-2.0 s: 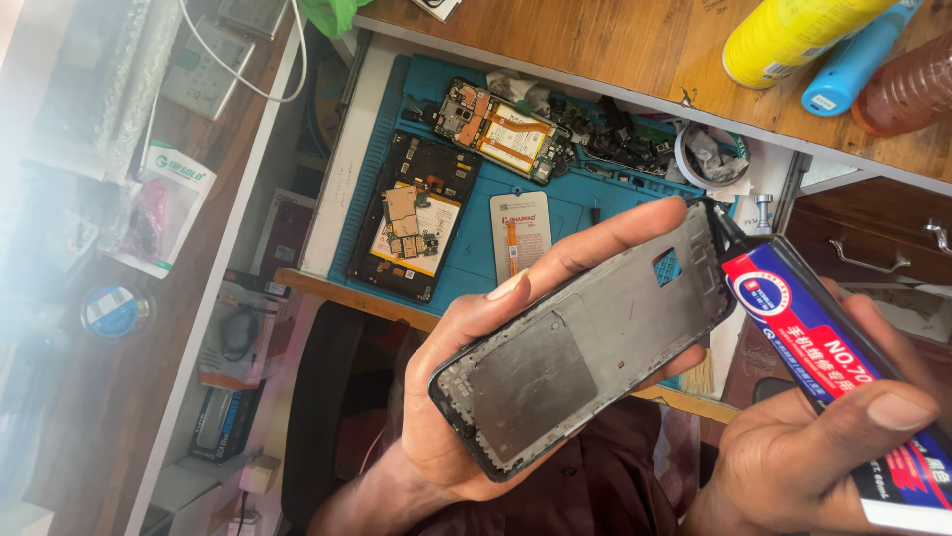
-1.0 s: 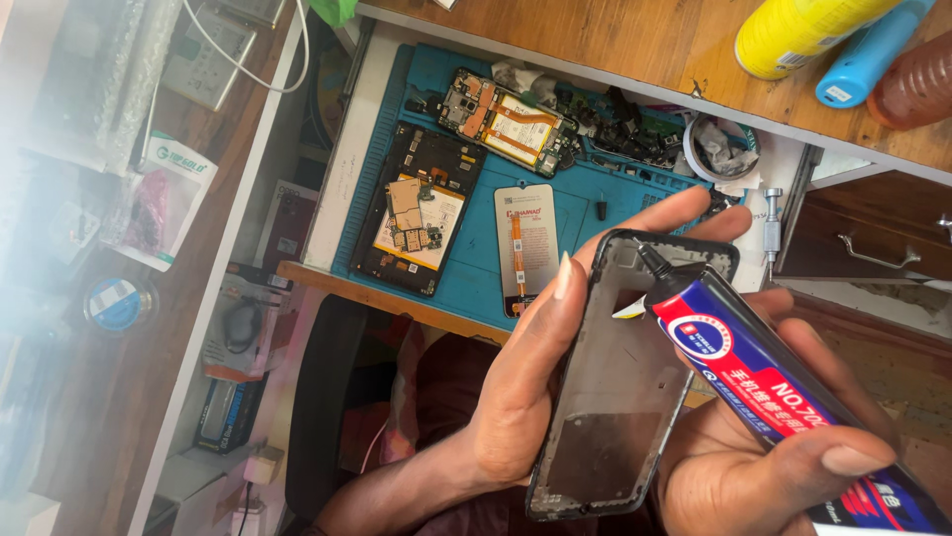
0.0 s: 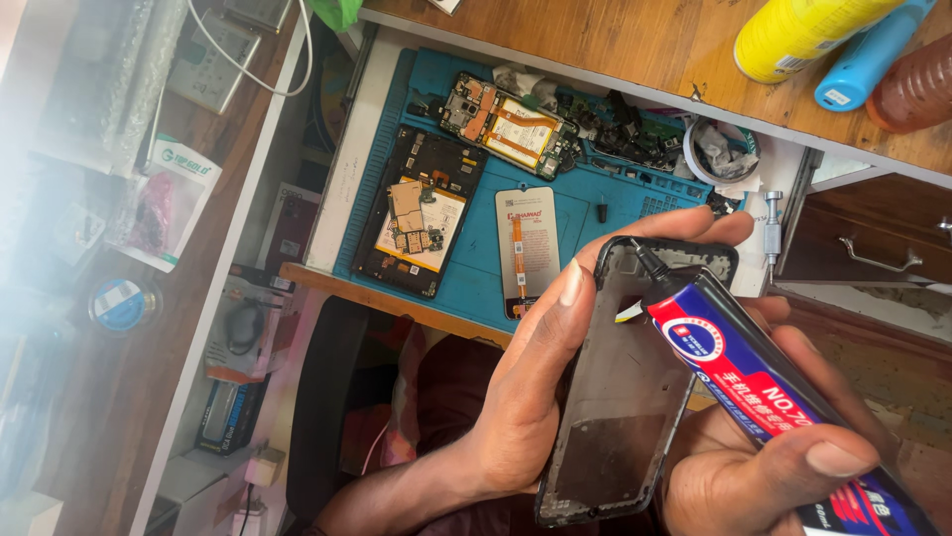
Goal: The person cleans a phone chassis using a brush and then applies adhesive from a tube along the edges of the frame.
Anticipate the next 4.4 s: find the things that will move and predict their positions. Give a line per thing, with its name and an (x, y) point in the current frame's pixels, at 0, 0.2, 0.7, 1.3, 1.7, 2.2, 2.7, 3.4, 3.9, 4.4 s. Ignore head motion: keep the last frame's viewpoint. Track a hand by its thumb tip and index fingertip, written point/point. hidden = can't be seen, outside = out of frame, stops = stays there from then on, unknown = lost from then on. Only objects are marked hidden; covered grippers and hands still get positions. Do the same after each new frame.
left hand: (562, 261)/(698, 210) (561, 259)/(686, 210) (564, 262)/(689, 215) (565, 260)/(690, 213) (564, 265)/(690, 217) (566, 259)/(693, 212) (560, 254)/(691, 207) (558, 258)/(681, 216) stops
right hand: (840, 461)/(782, 358) (833, 458)/(774, 359) (846, 468)/(790, 364) (837, 473)/(781, 361) (839, 475)/(781, 365) (842, 474)/(782, 364) (849, 463)/(789, 373) (829, 472)/(776, 387) (881, 435)/(808, 349) (839, 480)/(782, 379)

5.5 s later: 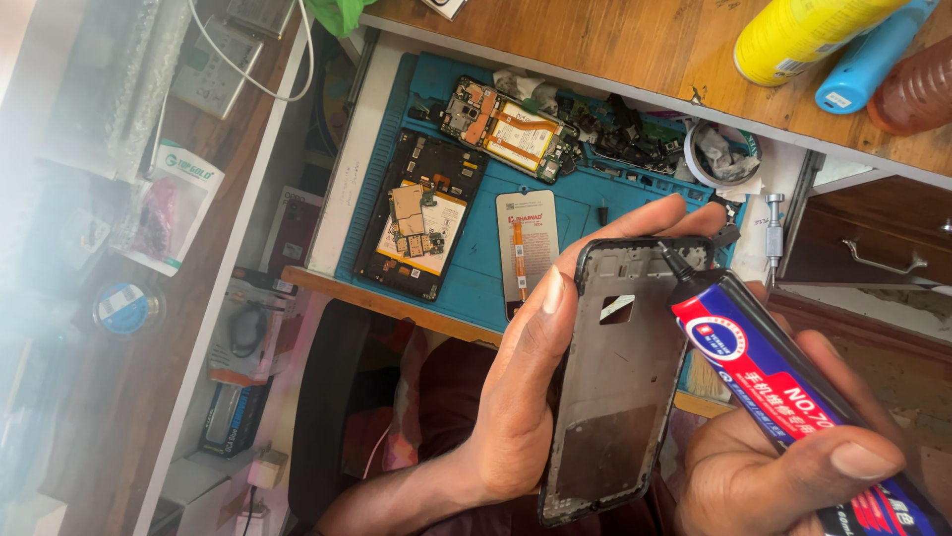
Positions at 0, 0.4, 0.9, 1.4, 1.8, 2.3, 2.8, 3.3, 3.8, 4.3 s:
left hand: (555, 255)/(668, 206) (550, 260)/(667, 203) (539, 269)/(660, 211) (545, 255)/(666, 204) (549, 255)/(661, 207) (546, 255)/(658, 200) (547, 257)/(656, 201) (540, 260)/(649, 202) (543, 260)/(658, 208) (544, 259)/(657, 206)

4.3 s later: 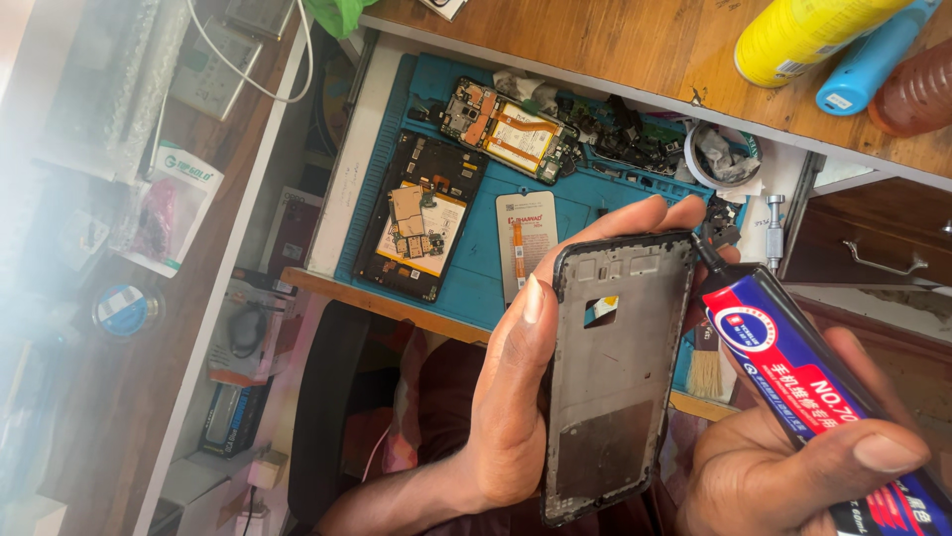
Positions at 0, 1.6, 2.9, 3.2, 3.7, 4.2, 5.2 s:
gray phone chassis with black rim: (614, 377) (609, 372) (597, 350) (585, 392) (655, 375) (611, 332) (619, 305)
blue and red adhesive tube: hidden hidden (836, 381) (648, 256) (851, 231) (919, 265) (655, 422)
left hand: (537, 261)/(652, 207) (523, 302)/(637, 209) (503, 341)/(583, 213) (487, 434)/(458, 321) (379, 396)/(471, 228) (533, 246)/(645, 218) (570, 209)/(679, 204)

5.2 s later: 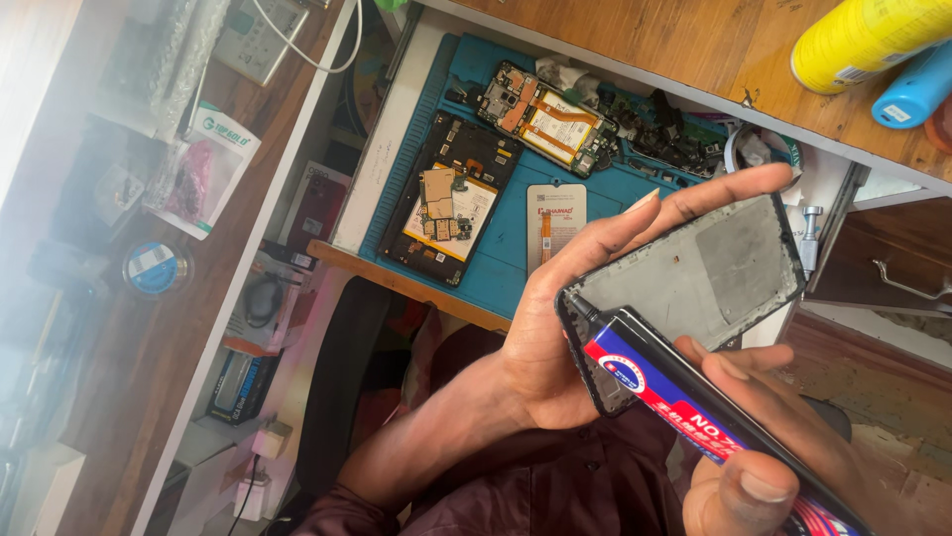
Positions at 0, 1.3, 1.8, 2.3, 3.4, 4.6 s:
gray phone chassis with black rim: (681, 298) (682, 303) (683, 303) (684, 309) (686, 311) (686, 316)
blue and red adhesive tube: (702, 420) (715, 416) (721, 411) (719, 416) (748, 407) (764, 405)
left hand: (646, 194)/(753, 201) (638, 197)/(768, 186) (638, 195)/(767, 191) (637, 203)/(768, 191) (643, 197)/(764, 206) (640, 203)/(757, 214)
right hand: (775, 474)/(730, 370) (787, 472)/(745, 372) (795, 466)/(744, 365) (802, 470)/(736, 374) (819, 465)/(761, 381) (830, 458)/(770, 380)

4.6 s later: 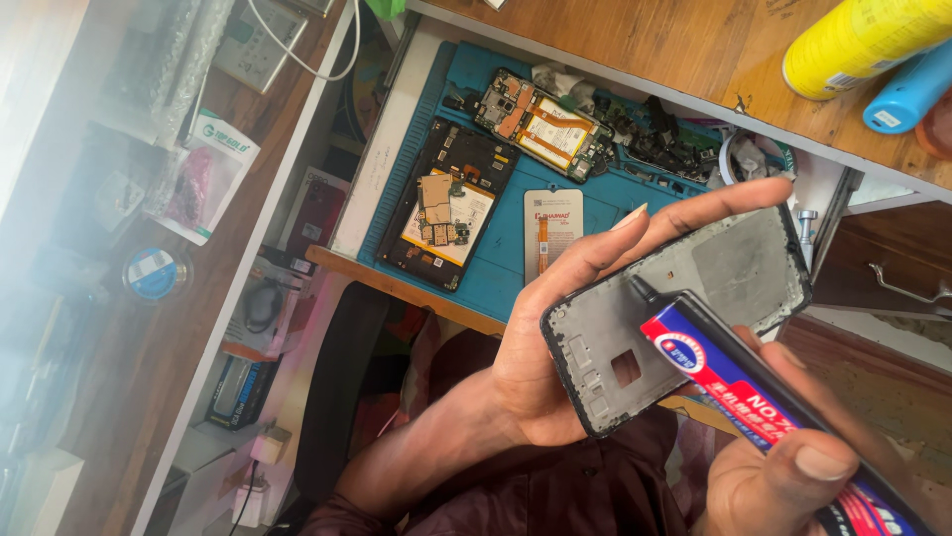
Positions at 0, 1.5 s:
left hand: (629, 206)/(746, 216) (636, 238)/(737, 184)

